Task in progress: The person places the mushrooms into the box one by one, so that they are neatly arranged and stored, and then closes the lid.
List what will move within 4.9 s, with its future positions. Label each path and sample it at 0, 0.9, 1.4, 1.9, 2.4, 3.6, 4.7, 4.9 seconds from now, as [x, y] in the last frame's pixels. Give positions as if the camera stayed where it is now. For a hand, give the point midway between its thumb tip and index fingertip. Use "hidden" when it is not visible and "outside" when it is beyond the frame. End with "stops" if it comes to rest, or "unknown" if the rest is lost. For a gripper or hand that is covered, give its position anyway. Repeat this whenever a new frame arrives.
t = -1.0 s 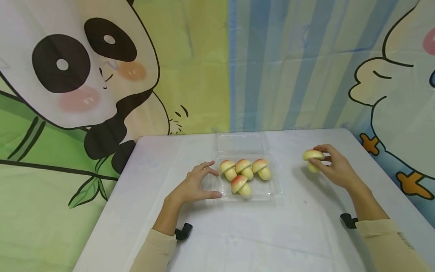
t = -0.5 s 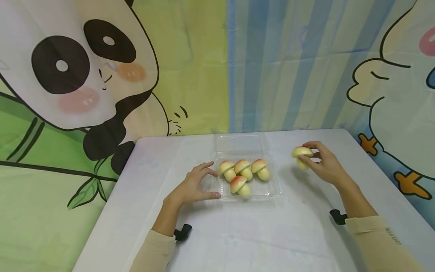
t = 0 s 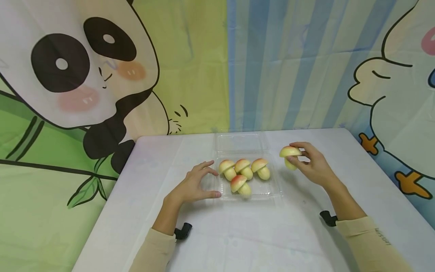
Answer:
yellow toy mushroom with red-tinted cap: [290, 156] [272, 162] [266, 168] [262, 173] [260, 177] [258, 184] stops
left hand: [217, 186] [218, 186] [218, 186] [217, 186] [217, 186] [218, 186] [214, 173] [213, 166]
right hand: [290, 153] [271, 159] [264, 166] [260, 172] [257, 177] [253, 183] [262, 156] [268, 146]

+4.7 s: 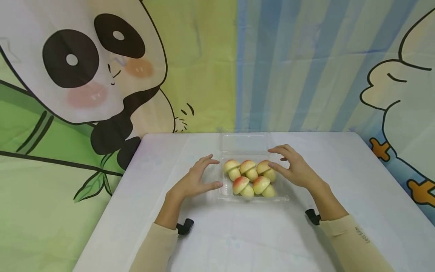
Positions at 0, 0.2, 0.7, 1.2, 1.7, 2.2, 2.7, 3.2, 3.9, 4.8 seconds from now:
clear plastic box's hinged lid: [245, 143] [245, 143] [245, 143] [245, 143] [249, 131] [253, 130] [253, 153] [253, 168] [252, 172] [251, 172]
left hand: [218, 174] [218, 166] [220, 147] [223, 142] [219, 133] [211, 121] [210, 146] [208, 177] [215, 186] [215, 185]
right hand: [268, 158] [274, 148] [274, 141] [273, 140] [276, 131] [294, 121] [295, 148] [292, 176] [287, 185] [285, 189]

